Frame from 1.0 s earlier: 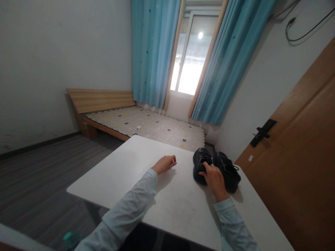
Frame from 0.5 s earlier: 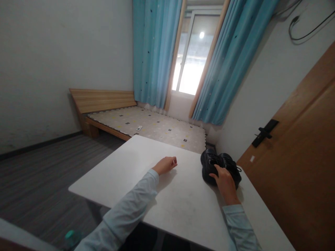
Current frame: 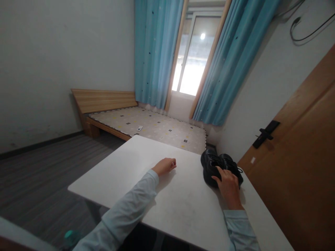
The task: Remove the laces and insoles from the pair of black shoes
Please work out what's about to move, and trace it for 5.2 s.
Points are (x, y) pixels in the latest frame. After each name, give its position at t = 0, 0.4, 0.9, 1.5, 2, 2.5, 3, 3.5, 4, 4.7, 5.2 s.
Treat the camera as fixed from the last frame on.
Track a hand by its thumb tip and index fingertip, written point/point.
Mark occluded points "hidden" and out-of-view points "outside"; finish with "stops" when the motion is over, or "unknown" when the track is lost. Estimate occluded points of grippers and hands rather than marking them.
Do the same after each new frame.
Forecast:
black shoe: (210, 168) (211, 169) (213, 169) (213, 170) (212, 169) (212, 169) (208, 172) (188, 176) (179, 179) stops
black shoelace: (212, 159) (212, 159) (212, 159) (212, 159) (212, 159) (212, 159) (212, 159) (212, 159) (212, 159) (212, 159) (182, 168)
left hand: (175, 167)/(175, 166) (175, 167)/(175, 167) (174, 166)/(174, 167) (174, 167)/(173, 168) (173, 167)/(173, 167) (173, 167)/(173, 168) (172, 167)/(172, 167) (171, 162)/(172, 162) (178, 158)/(180, 155) (183, 173)/(186, 163) (182, 171)/(185, 163)
right hand: (214, 174)/(216, 167) (217, 174)/(218, 168) (219, 175)/(221, 167) (215, 174)/(218, 167) (216, 175)/(217, 169) (216, 174)/(216, 169) (210, 173)/(210, 169) (189, 182)/(189, 177) (178, 190)/(176, 185) (187, 171)/(190, 176) (183, 173)/(187, 177)

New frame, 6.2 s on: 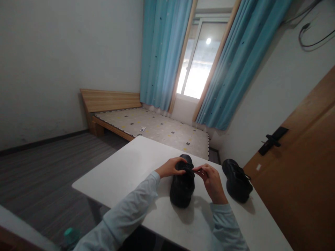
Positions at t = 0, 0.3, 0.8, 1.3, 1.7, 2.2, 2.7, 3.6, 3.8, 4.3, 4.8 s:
black shoelace: (191, 170) (199, 174) (199, 174) (196, 178) (186, 168) (187, 168) (187, 170) (189, 171) (188, 169) (189, 168) (190, 167)
left hand: (185, 172)/(188, 163) (185, 173)/(188, 163) (187, 172)/(187, 167) (187, 170)/(186, 164) (179, 158)/(178, 160) (183, 164)/(186, 162) (186, 172)/(189, 167) stops
right hand: (203, 166)/(200, 171) (220, 164)/(220, 172) (212, 164)/(214, 166) (196, 168)/(196, 169) (190, 173)/(187, 169) (192, 173)/(187, 171) (190, 171)/(188, 170) (190, 172)/(190, 170) (190, 172)/(188, 169) (191, 169)/(192, 169) (192, 169)/(190, 164)

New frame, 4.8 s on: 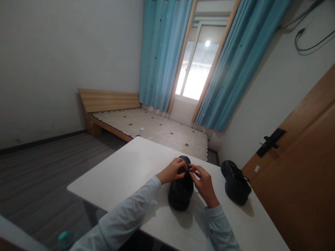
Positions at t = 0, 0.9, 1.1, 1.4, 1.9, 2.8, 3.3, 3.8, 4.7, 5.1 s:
black shoelace: (189, 169) (193, 174) (194, 174) (197, 173) (192, 176) (189, 173) (189, 172) (188, 168) (193, 162) (196, 163)
left hand: (184, 174)/(187, 171) (185, 174)/(189, 170) (184, 174)/(188, 172) (185, 174)/(188, 172) (176, 153)/(177, 154) (189, 176)/(186, 169) stops
right hand: (190, 172)/(188, 167) (192, 169)/(193, 170) (196, 168)/(199, 171) (219, 166)/(217, 162) (203, 165)/(203, 170) (189, 168)/(190, 171) (190, 168)/(190, 170) (188, 166)/(189, 164) (196, 164)/(198, 153) (205, 159)/(205, 153)

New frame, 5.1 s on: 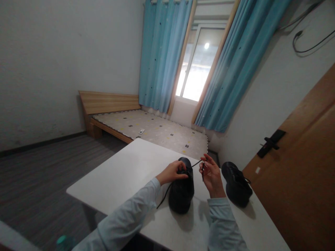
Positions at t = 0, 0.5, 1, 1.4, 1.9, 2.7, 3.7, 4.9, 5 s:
black shoelace: (196, 165) (185, 174) (184, 173) (184, 171) (185, 171) (181, 164) (192, 175) (194, 171) (194, 169)
left hand: (188, 178)/(185, 170) (185, 168)/(183, 170) (186, 172)/(184, 172) (186, 170)/(185, 170) (189, 174)/(187, 169) (182, 162)/(180, 161) (184, 169)/(184, 168) (186, 172)/(185, 169) (187, 172)/(185, 169)
right hand: (205, 161)/(205, 155) (193, 169)/(192, 165) (185, 181)/(187, 164) (185, 182)/(188, 165) (186, 182)/(187, 165) (186, 181)/(188, 166) (193, 173)/(193, 170) (196, 164)/(196, 162) (197, 164)/(197, 161)

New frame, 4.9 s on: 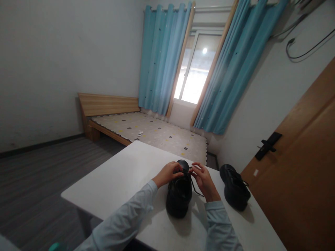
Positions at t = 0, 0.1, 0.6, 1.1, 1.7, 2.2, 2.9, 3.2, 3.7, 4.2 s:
black shoelace: (191, 174) (191, 172) (195, 171) (193, 167) (183, 173) (182, 170) (181, 168) (179, 169) (178, 166) (183, 175)
left hand: (184, 175)/(182, 172) (184, 175)/(182, 172) (183, 175)/(182, 171) (182, 175)/(180, 173) (180, 172)/(180, 172) (182, 169)/(181, 170) (183, 166)/(179, 163) (178, 168)/(177, 164) (175, 158)/(173, 161) (173, 155)/(170, 166)
right hand: (193, 167)/(193, 165) (194, 167)/(194, 164) (204, 165)/(205, 160) (201, 164)/(201, 160) (184, 182)/(187, 167) (183, 182)/(186, 167) (185, 182)/(187, 167) (184, 182)/(187, 167) (185, 182)/(187, 168) (192, 172)/(188, 169)

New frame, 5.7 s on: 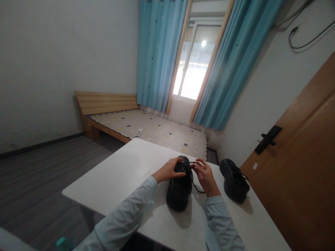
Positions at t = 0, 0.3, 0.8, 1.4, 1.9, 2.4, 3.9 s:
black shoelace: (192, 169) (194, 166) (194, 172) (197, 170) (197, 176) (192, 177) (179, 165)
left hand: (184, 175)/(184, 161) (185, 176)/(184, 161) (184, 175)/(184, 161) (184, 175)/(184, 162) (184, 170)/(183, 161) (179, 165)/(178, 165) (177, 166)/(177, 163)
right hand: (196, 164)/(197, 161) (199, 164)/(201, 159) (197, 169)/(197, 165) (207, 169)/(208, 171) (205, 173)/(200, 167) (194, 168)/(191, 162) (185, 174)/(187, 164)

